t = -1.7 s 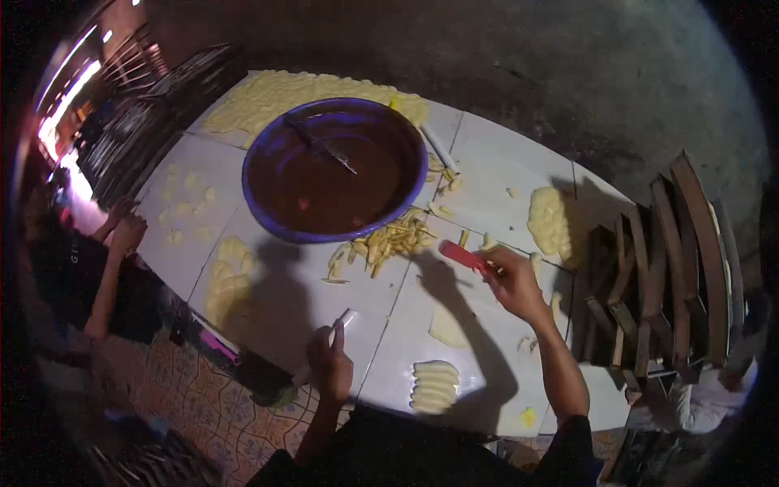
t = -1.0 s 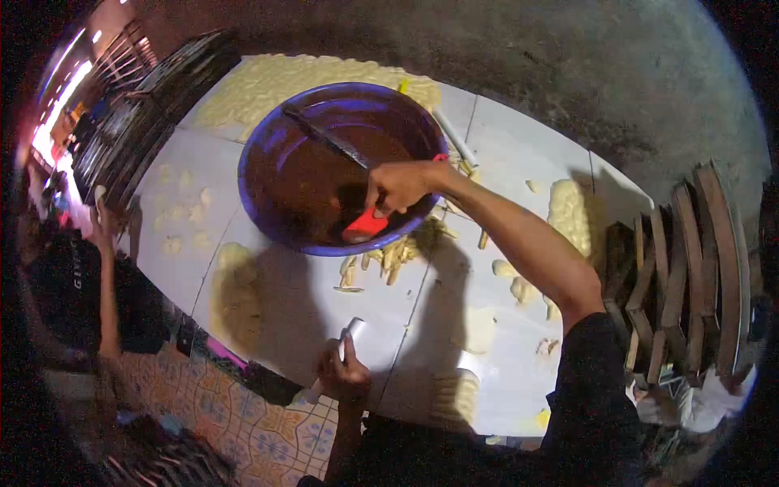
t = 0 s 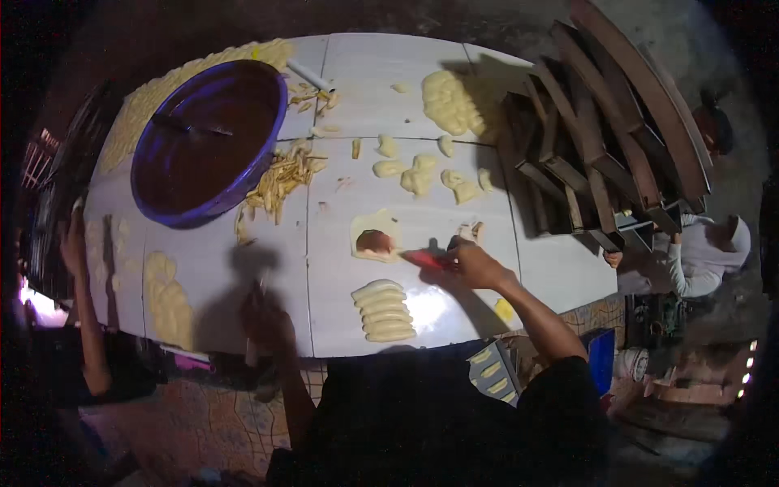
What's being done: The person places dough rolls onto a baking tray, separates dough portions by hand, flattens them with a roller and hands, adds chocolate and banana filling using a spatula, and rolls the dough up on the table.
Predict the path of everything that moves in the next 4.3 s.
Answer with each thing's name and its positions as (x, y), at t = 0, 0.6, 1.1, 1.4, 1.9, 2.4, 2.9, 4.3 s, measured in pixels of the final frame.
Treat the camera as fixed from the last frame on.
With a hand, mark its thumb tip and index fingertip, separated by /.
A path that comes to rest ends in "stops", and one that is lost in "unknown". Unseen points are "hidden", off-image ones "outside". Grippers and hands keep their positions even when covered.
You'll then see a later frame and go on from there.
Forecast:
red spatula: (441, 263) (507, 253) (467, 236) (329, 127) (388, 175) (490, 237) stops
white pipe roller: (256, 323) (276, 303) (281, 289) (269, 307) (272, 304) (270, 301) (270, 308) (302, 291)
piece of pale dough: (375, 237) (375, 237) (375, 237) (375, 237) (375, 237) (375, 237) (375, 237) (387, 225)
banana slice: hidden hidden hidden hidden hidden hidden (324, 183) (385, 233)
left hand: (270, 296)/(260, 277) (285, 286)/(274, 266) (289, 281)/(284, 262) (286, 293)/(271, 273) (287, 295)/(273, 274) (286, 294)/(272, 272) (286, 299)/(270, 278) (369, 232)/(370, 229)
right hand: (451, 264)/(446, 252) (508, 246)/(511, 249) (460, 221)/(457, 234) (327, 134)/(322, 135) (403, 181)/(373, 166) (414, 214)/(410, 193) (328, 190)/(321, 176) (404, 235)/(399, 229)

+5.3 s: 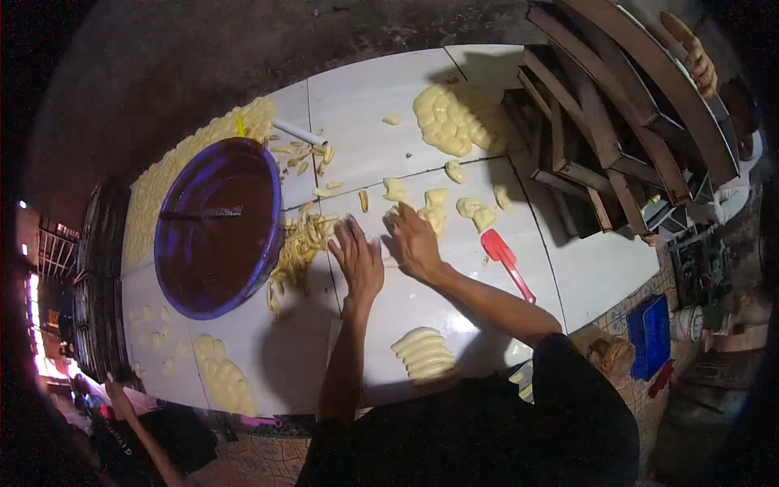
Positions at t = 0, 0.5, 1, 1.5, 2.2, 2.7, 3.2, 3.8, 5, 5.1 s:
white pipe roller: (332, 356) (332, 356) (332, 356) (332, 356) (332, 356) (332, 356) (332, 356) (332, 356) (411, 295) (411, 304)
piece of pale dough: (388, 258) (413, 318) (415, 330) stops
piece of pale dough: (403, 214) (403, 214) (403, 214) (403, 214) (403, 214) (406, 205) (387, 312) (406, 299) (403, 279) (403, 279)
left hand: (378, 241)/(356, 218) (393, 318)/(397, 304) (396, 333)/(399, 319) (355, 363)/(345, 347) (368, 368)/(360, 351) (365, 357)/(360, 344) (371, 303)/(379, 288) (413, 297)/(392, 265) (384, 308)/(386, 291) (387, 311)/(386, 293)
right hand: (393, 233)/(391, 214) (432, 311)/(412, 298) (434, 323)/(419, 311) (511, 356)/(522, 335) (395, 274)/(386, 246) (400, 206)/(406, 200) (411, 318)/(392, 308) (421, 293)/(412, 272) (433, 293)/(428, 278) (436, 298)/(430, 281)

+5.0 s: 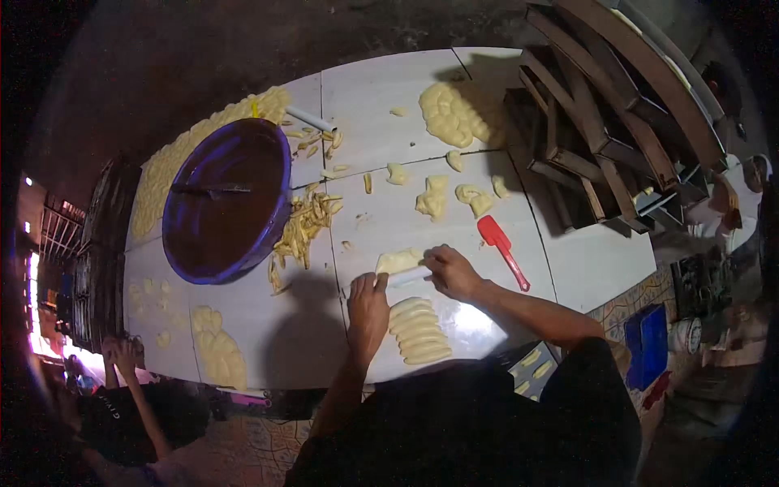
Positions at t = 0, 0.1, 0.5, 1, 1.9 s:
red spatula: (503, 250) (503, 250) (503, 250) (502, 251) (259, 222)
white pipe roller: (405, 276) (405, 285) (388, 233) (366, 241) (314, 363)
left hand: (379, 291)/(382, 275) (382, 294)/(382, 277) (363, 208)/(340, 189) (371, 250)/(381, 215) (333, 354)/(324, 344)
right hand: (428, 279)/(422, 263) (430, 283)/(425, 266) (400, 214)/(398, 198) (496, 251)/(507, 240) (267, 219)/(267, 220)

